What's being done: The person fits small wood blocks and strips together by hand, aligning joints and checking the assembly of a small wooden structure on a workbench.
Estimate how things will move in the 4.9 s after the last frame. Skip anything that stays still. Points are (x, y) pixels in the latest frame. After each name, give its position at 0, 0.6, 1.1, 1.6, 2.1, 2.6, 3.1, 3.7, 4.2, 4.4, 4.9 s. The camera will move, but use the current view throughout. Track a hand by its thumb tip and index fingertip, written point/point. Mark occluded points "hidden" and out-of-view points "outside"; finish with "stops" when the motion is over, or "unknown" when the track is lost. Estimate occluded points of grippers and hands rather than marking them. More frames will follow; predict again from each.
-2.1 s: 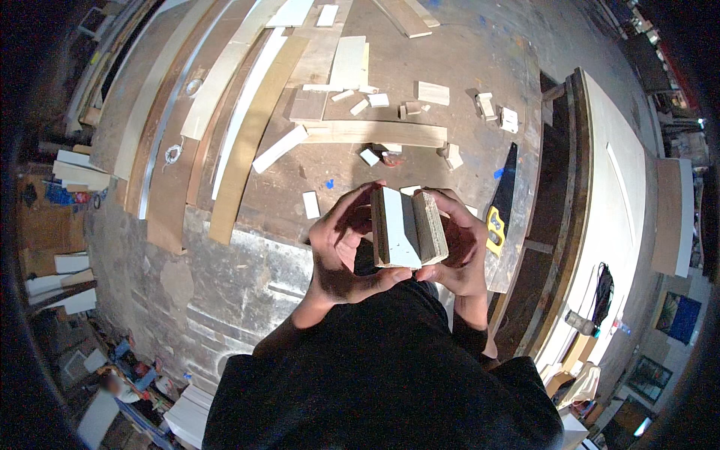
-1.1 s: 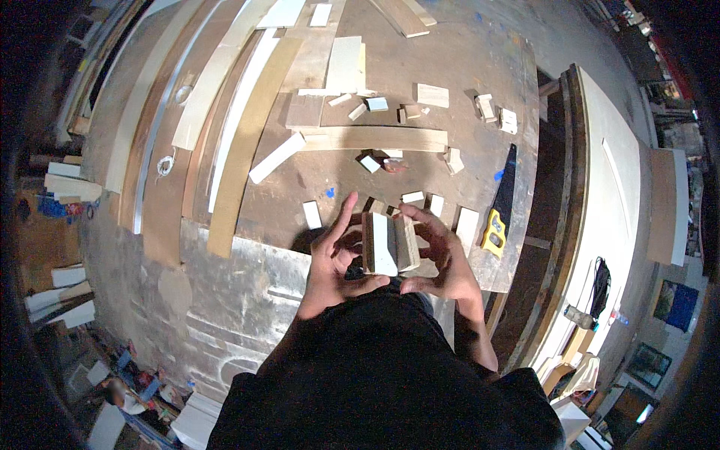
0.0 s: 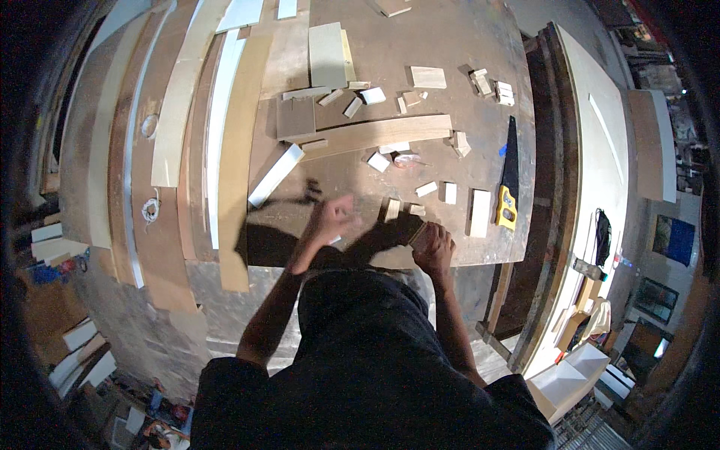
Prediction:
thin pale wood strip: (331, 98) (330, 99) (319, 136) (374, 206) (362, 104) (356, 119) stops
short narrow wood strip: (402, 105) (402, 105) (402, 105) (402, 105) (402, 105) (400, 97) (393, 199) (413, 221) (419, 221) stops
left hand: (359, 218)/(353, 200) (326, 111)/(321, 102) (312, 150)/(311, 145) (365, 205)/(366, 197) (361, 115)/(357, 108) (401, 105)/(397, 94) (388, 195)/(381, 192) (409, 218)/(406, 217) stops
right hand: (416, 249)/(429, 225) (406, 247)/(423, 220) (414, 243)/(438, 220) (427, 230)/(439, 220) (451, 236)/(455, 234) (469, 220)/(469, 219) (459, 214)/(459, 214) (449, 246)/(444, 246) (438, 231)/(436, 228) (428, 222)/(429, 214) (423, 224)/(422, 218)

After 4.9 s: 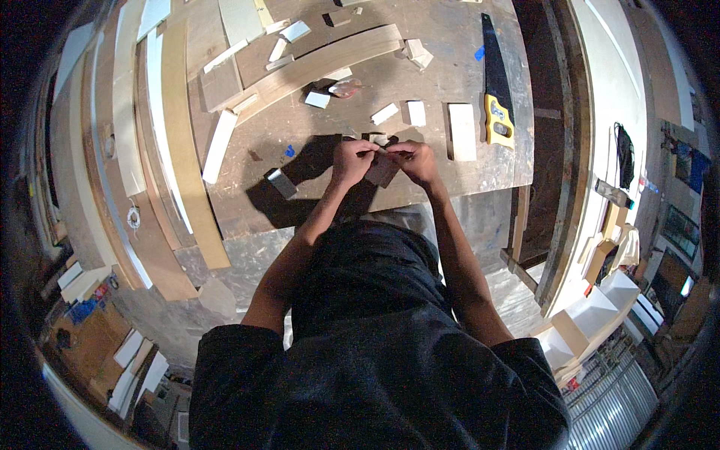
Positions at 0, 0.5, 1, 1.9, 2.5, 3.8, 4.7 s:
short narrow wood strip: (381, 150) (384, 148) (386, 151) (391, 156) (390, 156) (383, 156) (364, 123)
brown plywood block: (345, 147) (345, 147) (345, 147) (345, 147) (345, 147) (345, 147) (312, 119)
left hand: (373, 152)/(375, 147) (378, 153)/(380, 146) (382, 151)/(379, 147) (386, 152)/(381, 148) (387, 153)/(379, 147) (373, 166)/(371, 162) (321, 124)/(295, 107)
right hand: (393, 155)/(391, 148) (393, 154)/(392, 147) (397, 154)/(393, 148) (397, 176)/(398, 172) (396, 173)/(396, 170) (398, 169)/(401, 164) (371, 124)/(368, 124)

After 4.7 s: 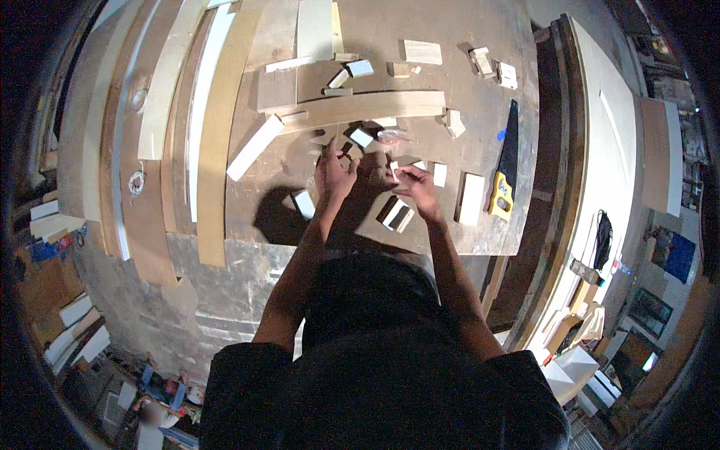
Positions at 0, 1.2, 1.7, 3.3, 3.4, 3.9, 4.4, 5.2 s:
short narrow wood strip: (395, 171) (422, 146) (422, 150) (400, 184) (401, 185) (406, 198) (342, 156) (324, 157)
small white wood strip: (419, 166) (419, 166) (419, 166) (419, 166) (419, 166) (419, 166) (419, 166) (448, 145)
long wooden plank: (360, 108) (361, 88) (356, 74) (349, 74) stops
small plywood offcut: (410, 189) (410, 189) (410, 189) (410, 189) (410, 189) (410, 189) (410, 189) (373, 156)
left hand: (354, 160)/(336, 137) (335, 108)/(330, 78) (320, 84)/(314, 66) (323, 201)/(311, 172) (326, 200)/(316, 172) (402, 200)/(402, 191) (341, 160)/(337, 157) (368, 169)/(371, 150)
right hand: (399, 173)/(395, 172) (424, 151)/(427, 148) (423, 155)/(426, 153) (408, 195)/(405, 187) (408, 194)/(405, 187) (411, 203)/(411, 196) (430, 175)/(433, 166) (450, 152)/(455, 147)

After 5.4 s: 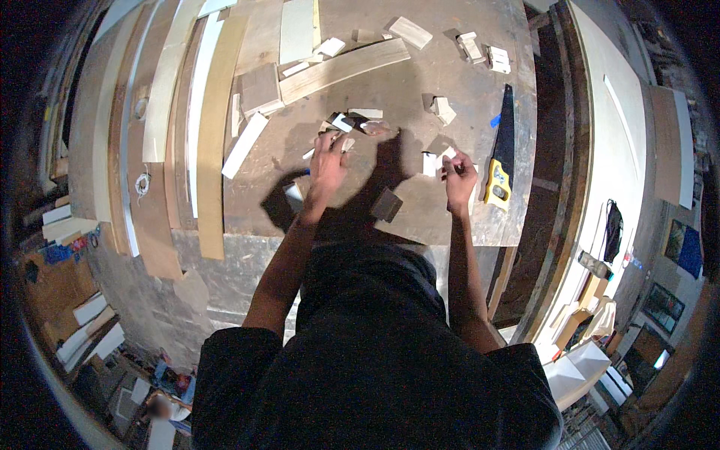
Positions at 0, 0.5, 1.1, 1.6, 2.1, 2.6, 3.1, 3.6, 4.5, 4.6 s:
small white wood strip: (448, 154) (390, 190) (375, 195) stops
left hand: (344, 155)/(345, 135) (385, 201)/(385, 194) (373, 197)/(372, 193) stops
right hand: (444, 158)/(446, 154) (402, 190)/(401, 182) (406, 211)/(406, 208) (400, 212)/(400, 206) (394, 213)/(399, 201) stops

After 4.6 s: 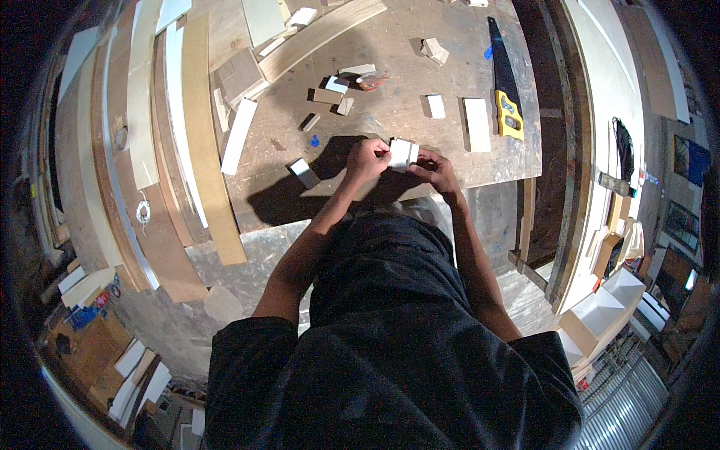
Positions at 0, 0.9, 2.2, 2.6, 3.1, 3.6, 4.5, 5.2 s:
short narrow wood strip: (311, 121) (311, 121) (311, 121) (311, 121) (311, 121) (311, 121) (315, 126) (400, 137)
small white wood strip: (395, 152) (384, 142) (390, 135) (391, 134) (393, 133) (393, 136) (394, 110) (398, 111)
left hand: (390, 154)/(387, 151) (379, 144)/(376, 139) (387, 140)/(383, 131) (386, 133)/(386, 130) (389, 132)/(386, 134) (382, 132)/(382, 133) (320, 126)/(317, 120) (395, 138)/(392, 131)
right hand: (412, 168)/(413, 151) (408, 168)/(418, 137) (406, 138)/(402, 130) (403, 137)/(398, 129) (405, 136)/(405, 131) (406, 137)/(405, 133) (414, 112)/(414, 107) (407, 139)/(406, 133)

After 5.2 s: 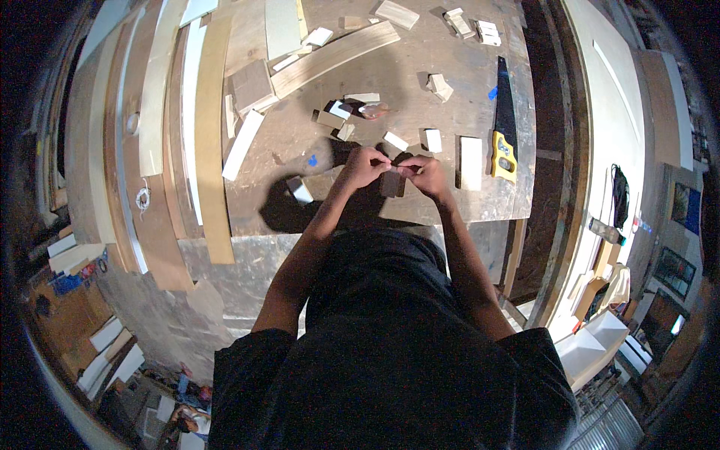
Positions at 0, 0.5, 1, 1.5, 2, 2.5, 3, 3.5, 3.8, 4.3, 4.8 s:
channel-shaped wood assembly with white face: (393, 183) (393, 183) (393, 183) (393, 183) (393, 183) (393, 183) (393, 183) (393, 182) (393, 178) (384, 150) (395, 152)
short narrow wood strip: (394, 168) (393, 168) (392, 169) (388, 167) (389, 168) (389, 158) (396, 140) (396, 140) (396, 140) hidden hidden
small angular wood block assembly: (439, 87) (439, 87) (439, 87) (439, 87) (439, 87) (439, 87) (436, 86) (436, 99) stops
left hand: (390, 167)/(388, 160) (367, 159)/(361, 148) (279, 307)/(284, 283) (272, 321)/(280, 298) (276, 313)/(283, 294) (296, 307)/(305, 285) (365, 184)/(367, 168) (382, 200)/(392, 159) (387, 195)/(387, 159) (383, 184)/(373, 130) (410, 191)/(368, 126)
right hand: (401, 170)/(401, 164) (398, 171)/(398, 166) (400, 171)/(400, 165) (397, 170)/(400, 166) (399, 171)/(400, 167) (399, 163)/(400, 158) (422, 100)/(438, 91) (433, 112)/(445, 92) (435, 120)/(451, 101) (403, 190)/(399, 142) (428, 193)/(392, 135)

